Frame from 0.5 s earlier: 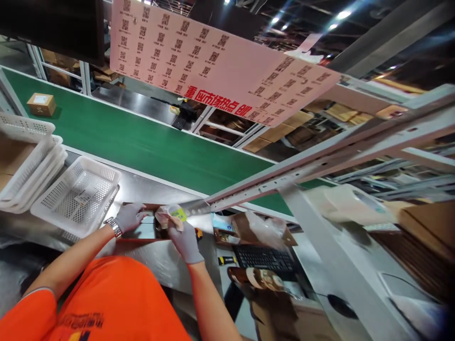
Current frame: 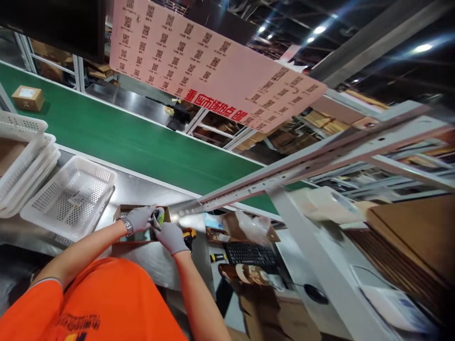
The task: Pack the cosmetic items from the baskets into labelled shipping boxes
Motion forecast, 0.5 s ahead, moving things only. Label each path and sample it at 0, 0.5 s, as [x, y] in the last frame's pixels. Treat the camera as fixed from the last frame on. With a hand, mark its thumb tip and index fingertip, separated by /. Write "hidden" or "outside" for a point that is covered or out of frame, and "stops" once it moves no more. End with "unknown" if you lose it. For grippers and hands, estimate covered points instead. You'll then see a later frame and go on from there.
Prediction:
left hand: [150, 225]/[156, 209] [157, 222]/[167, 213]
right hand: [155, 226]/[160, 231] [172, 226]/[170, 223]

